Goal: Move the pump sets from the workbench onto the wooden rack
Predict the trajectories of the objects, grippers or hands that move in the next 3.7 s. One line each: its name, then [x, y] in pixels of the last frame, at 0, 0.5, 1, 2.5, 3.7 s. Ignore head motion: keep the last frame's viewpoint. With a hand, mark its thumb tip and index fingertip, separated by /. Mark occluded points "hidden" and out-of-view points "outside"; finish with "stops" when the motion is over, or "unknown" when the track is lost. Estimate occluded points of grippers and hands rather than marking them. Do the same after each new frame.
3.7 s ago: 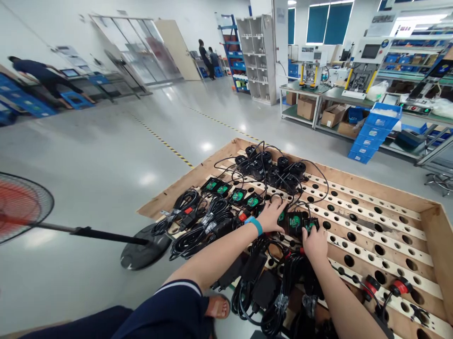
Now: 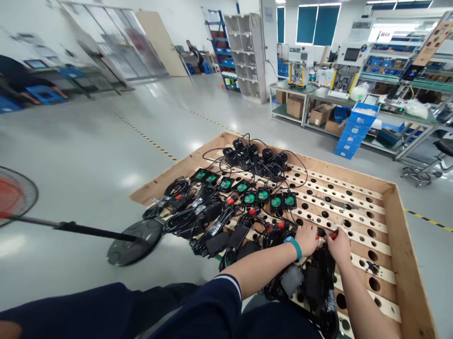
black controller box with green circuit board: [290, 200] [288, 200] hidden [292, 208] [292, 208]
left hand: [320, 242]/[316, 232] [254, 204]/[262, 188] [254, 209]/[265, 187] unknown
right hand: [329, 234]/[338, 227] [291, 214]/[289, 198] [281, 216]/[279, 197] [263, 190]/[258, 185] [283, 199]/[288, 201]

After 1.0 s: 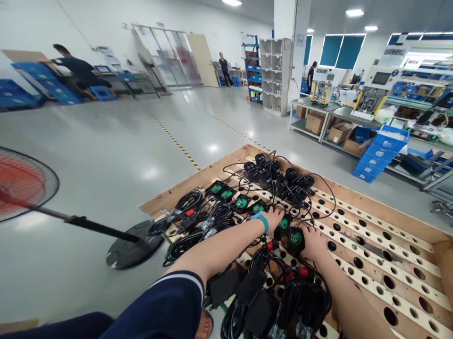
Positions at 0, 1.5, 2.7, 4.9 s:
right hand: [305, 256]/[303, 228] [286, 218]/[280, 211] [308, 232]/[312, 234] [302, 225]/[307, 216]

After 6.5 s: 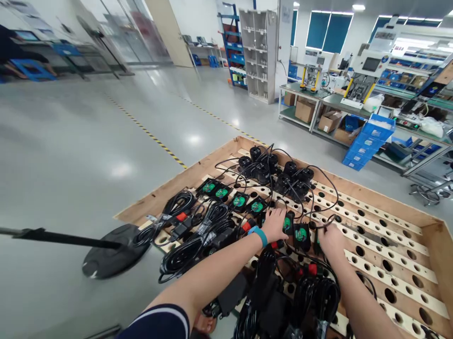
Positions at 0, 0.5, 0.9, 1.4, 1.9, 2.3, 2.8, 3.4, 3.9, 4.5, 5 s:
black controller box with green circuit board: [320, 239] [311, 235] [311, 235] [311, 235] [311, 235] [311, 235] [311, 235] [318, 238] [326, 242] [333, 247] [323, 248]
left hand: [288, 238]/[288, 212] [288, 241]/[288, 216] [289, 243]/[289, 215] [288, 213]/[281, 200] [262, 172]/[266, 171] [269, 175]/[269, 163] unknown
right hand: [322, 222]/[321, 226] [298, 201]/[300, 207] [285, 175]/[287, 184] [277, 154]/[276, 155] [277, 176]/[277, 178] [275, 204]/[275, 206] [277, 203]/[278, 203] [315, 229]/[320, 226] [326, 232]/[326, 232] [327, 233]/[323, 225] [317, 235]/[314, 232]

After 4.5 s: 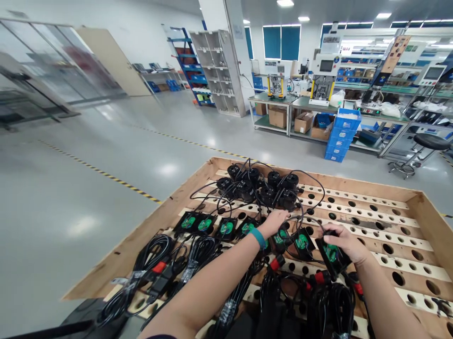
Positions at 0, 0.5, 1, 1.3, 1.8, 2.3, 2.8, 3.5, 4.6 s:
black controller box with green circuit board: [332, 252] [323, 256] [323, 260] [324, 262] [316, 263] [312, 267] [314, 259] [302, 242] [306, 251]
black controller box with green circuit board: [302, 242] [302, 242] [302, 242] [302, 242] [302, 242] [302, 242] [302, 242] [302, 242] [319, 251]
left hand: [299, 220]/[298, 223] [297, 220]/[288, 220] [301, 241]/[287, 241] [301, 223]/[295, 228] [289, 196]/[288, 199] unknown
right hand: [324, 238]/[319, 230] [315, 243]/[312, 240] [313, 247]/[305, 237] [314, 249]/[309, 245] [299, 251]/[304, 251] [295, 258]/[302, 258] [306, 245]/[308, 241] [297, 228]/[300, 230] [322, 253]/[325, 238]

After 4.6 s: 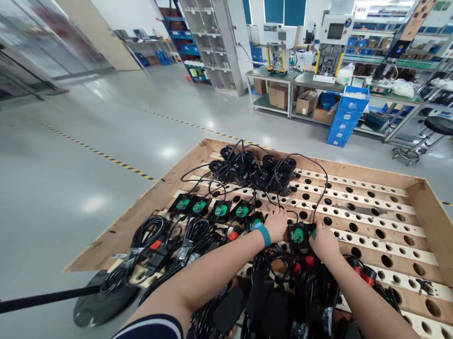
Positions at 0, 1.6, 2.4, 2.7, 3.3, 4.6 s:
black power adapters with coiled cables: [379, 301] [379, 301] [379, 301] [379, 301] [379, 301] outside
left hand: [283, 236]/[288, 210] [273, 211]/[274, 209] [274, 182]/[276, 185] [269, 185]/[269, 189] [294, 239]/[284, 210] [299, 254]/[297, 228]
right hand: [314, 236]/[319, 223] [280, 193]/[278, 181] [273, 194]/[269, 185] [287, 201]/[285, 195] [325, 236]/[320, 229] [372, 326]/[376, 299]

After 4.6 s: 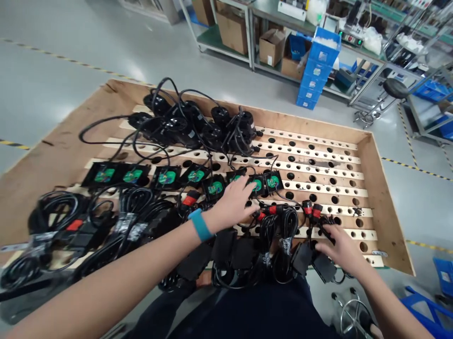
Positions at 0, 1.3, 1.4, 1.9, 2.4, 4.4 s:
left hand: [257, 206]/[256, 185] outside outside outside outside unknown

